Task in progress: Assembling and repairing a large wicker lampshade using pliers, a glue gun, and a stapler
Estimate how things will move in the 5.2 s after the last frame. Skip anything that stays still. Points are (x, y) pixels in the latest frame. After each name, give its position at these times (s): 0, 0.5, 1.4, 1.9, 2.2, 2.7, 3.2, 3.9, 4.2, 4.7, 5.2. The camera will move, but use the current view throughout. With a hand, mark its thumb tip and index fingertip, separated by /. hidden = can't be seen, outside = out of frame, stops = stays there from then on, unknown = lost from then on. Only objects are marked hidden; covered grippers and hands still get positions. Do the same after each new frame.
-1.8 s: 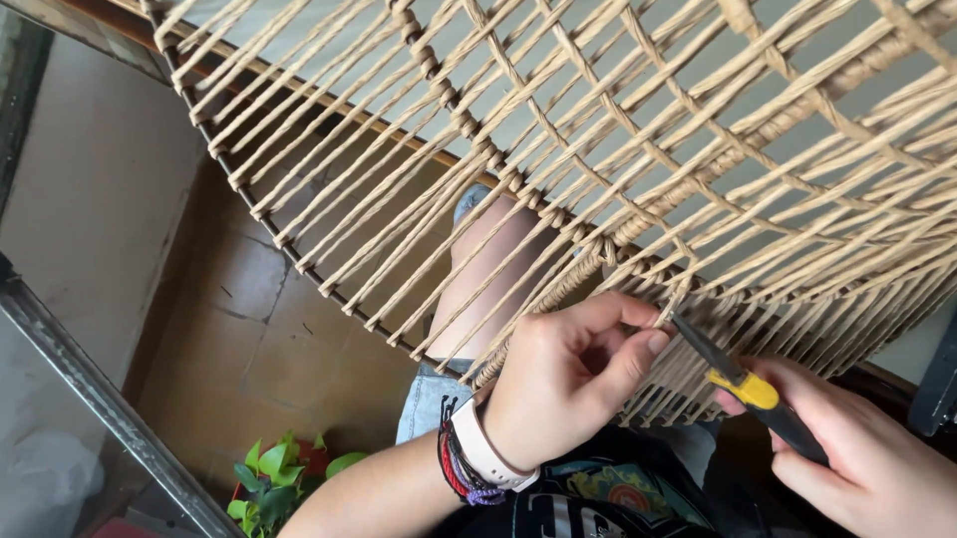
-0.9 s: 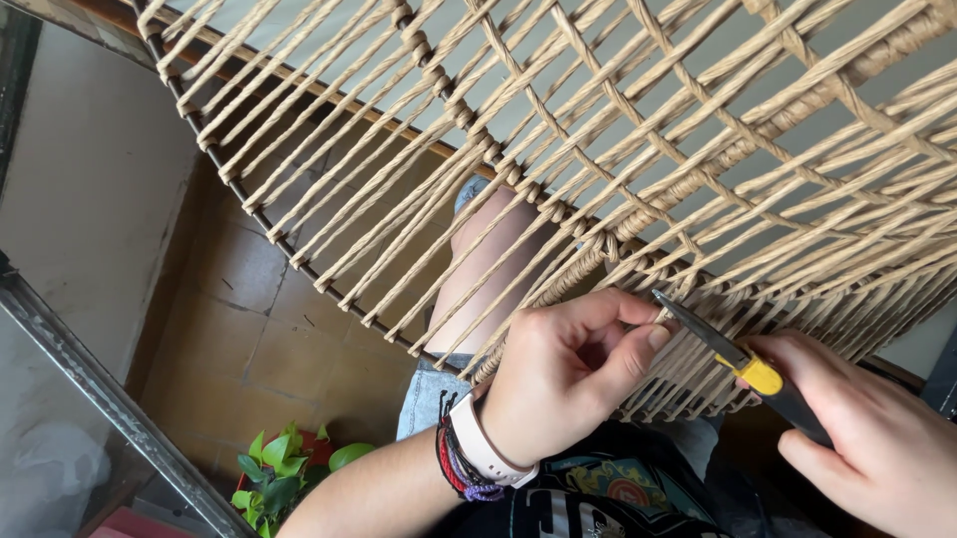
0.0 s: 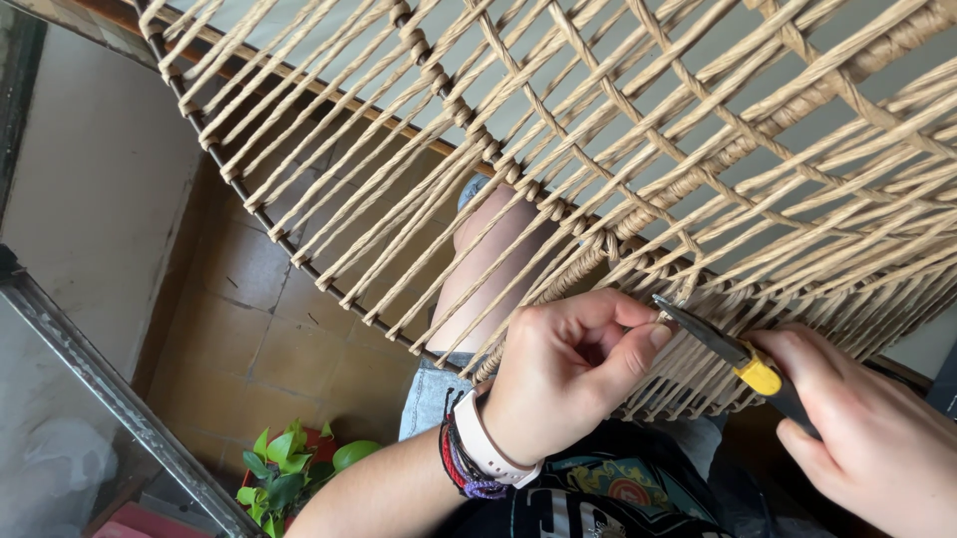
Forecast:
yellow and black needle-nose pliers: (752, 369) (749, 366) (750, 366) (749, 362) (749, 361) (747, 371) (931, 313) (893, 299) (888, 295) stops
loose tan wicker strand: (662, 317) (666, 318) (666, 317) (665, 317) (667, 318) (646, 412) (639, 290) (645, 291) (639, 285) (649, 299) (649, 306)
left hand: (665, 335)/(659, 346) (668, 336)/(663, 344) (663, 333)/(667, 336) (661, 333)/(664, 328) (666, 333)/(658, 349) (691, 358)/(723, 336) (786, 289)/(775, 265) (790, 282)/(775, 277) (783, 279)/(766, 271) (797, 311)/(779, 276) (799, 313)/(785, 277)
right hand: (793, 422)/(749, 340) (793, 421)/(737, 340) (785, 421)/(734, 346) (788, 411)/(738, 346) (780, 405)/(741, 344) (788, 421)/(725, 420) outside outside outside/(955, 242) (934, 300)/(929, 243) (943, 292)/(933, 252)

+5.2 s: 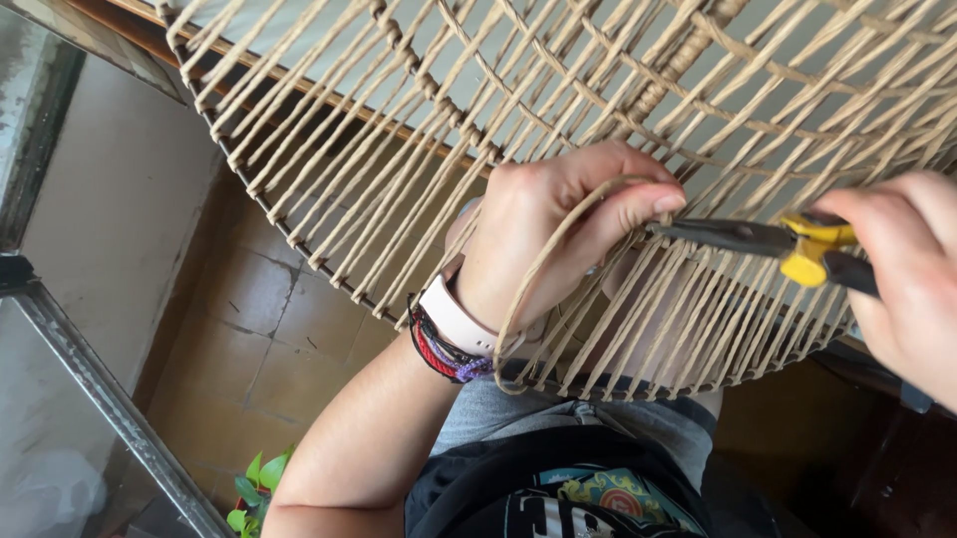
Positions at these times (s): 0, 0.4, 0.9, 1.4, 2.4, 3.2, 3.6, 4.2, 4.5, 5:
yellow and black needle-nose pliers: (801, 247) (804, 305) (839, 265) (814, 258) (807, 249) (807, 256) (809, 257) (784, 298) (799, 319) (779, 313)
loose tan wicker strand: (568, 221) (570, 216) (576, 234) (569, 233) (580, 241) (599, 265) (615, 279) (650, 299) (641, 291) (616, 283)
left hand: (678, 206)/(674, 189) (686, 199)/(676, 189) (675, 224)/(680, 194) (680, 218)/(678, 197) (661, 206)/(673, 200) (657, 210)/(671, 203) (664, 213)/(674, 204) (648, 241)/(679, 231) (643, 295)/(643, 268) (615, 289)/(624, 266)
right hand: (846, 233)/(834, 199) (864, 366)/(773, 319) (870, 273)/(888, 217) (887, 275)/(868, 220) (850, 240)/(844, 200) (846, 247)/(847, 208) (847, 256)/(845, 220) (831, 330)/(798, 292) (852, 359)/(815, 299) (824, 354)/(784, 294)

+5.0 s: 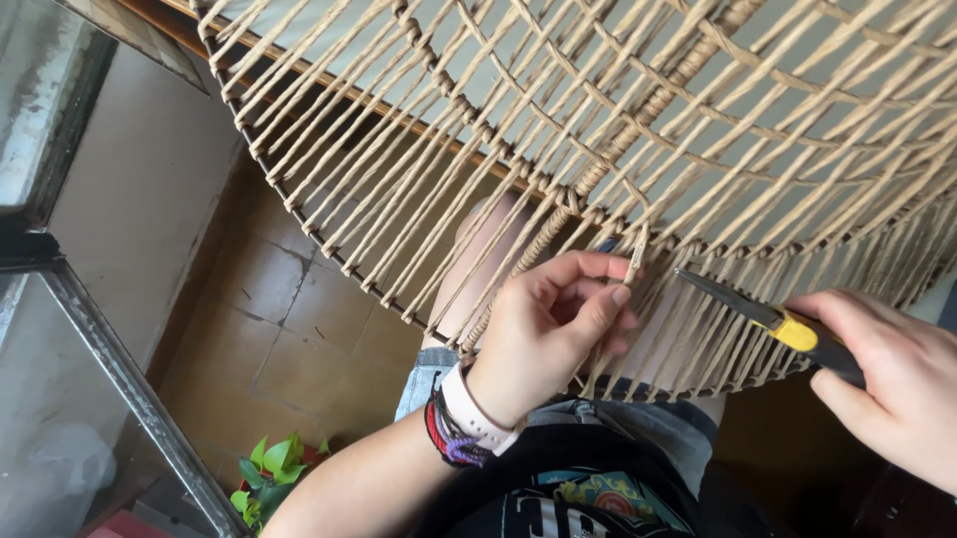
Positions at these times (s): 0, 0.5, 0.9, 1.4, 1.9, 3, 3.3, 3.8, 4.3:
yellow and black needle-nose pliers: (787, 327) (743, 341) (744, 344) (753, 322) (752, 316) (741, 350) (741, 354) (733, 349) (754, 330)
loose tan wicker strand: (624, 290) (613, 261) (645, 273) (652, 267) (660, 271) (638, 268) (646, 263) (663, 260) (649, 270)
left hand: (623, 295)/(632, 273) (605, 266)/(607, 251) (639, 286)/(653, 268) (649, 269)/(657, 270) (655, 278)/(661, 275) (640, 282)/(639, 260) (639, 270)/(645, 249) (651, 266)/(657, 247) (647, 274)/(650, 268)
right hand: (830, 370)/(792, 309) (758, 382)/(742, 326) (758, 382)/(744, 331) (794, 318)/(800, 294) (814, 325)/(811, 293) (753, 390)/(746, 341) (756, 393)/(747, 349) (749, 389)/(745, 346) (767, 333)/(789, 313)

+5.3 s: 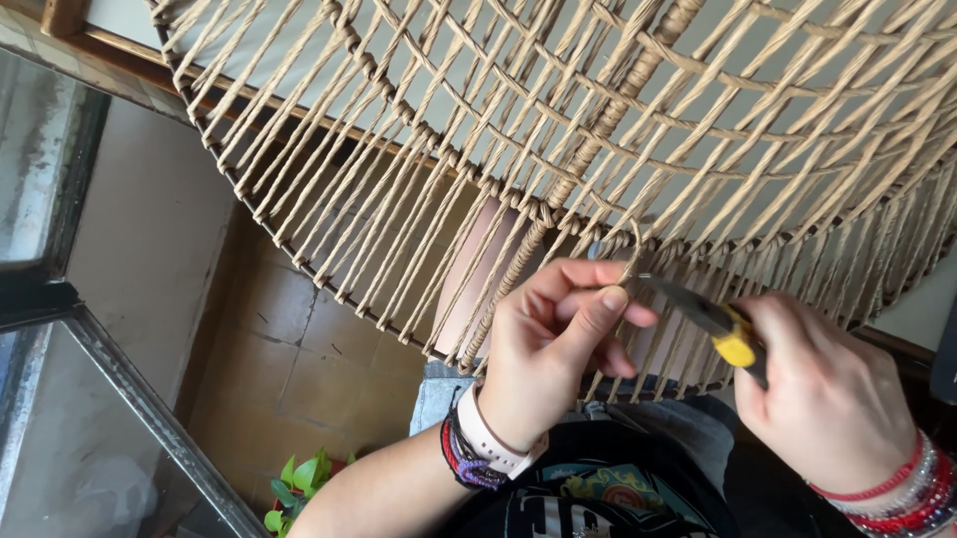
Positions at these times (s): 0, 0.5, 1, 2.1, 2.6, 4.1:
yellow and black needle-nose pliers: (731, 336) (732, 329) (694, 332) (710, 328) (750, 320) (755, 322)
loose tan wicker strand: (624, 284) (617, 270) (613, 269) (596, 277) (613, 278) (620, 277)
left hand: (618, 298)/(625, 280) (606, 271)/(624, 259) (605, 270)/(608, 287) (593, 285)/(597, 281) (608, 287)/(618, 277) (618, 290)/(624, 283)
right hand: (758, 353)/(755, 320) (747, 361)/(745, 315) (715, 372)/(675, 350) (723, 364)/(693, 330) (794, 296)/(790, 286) (808, 328)/(785, 303)

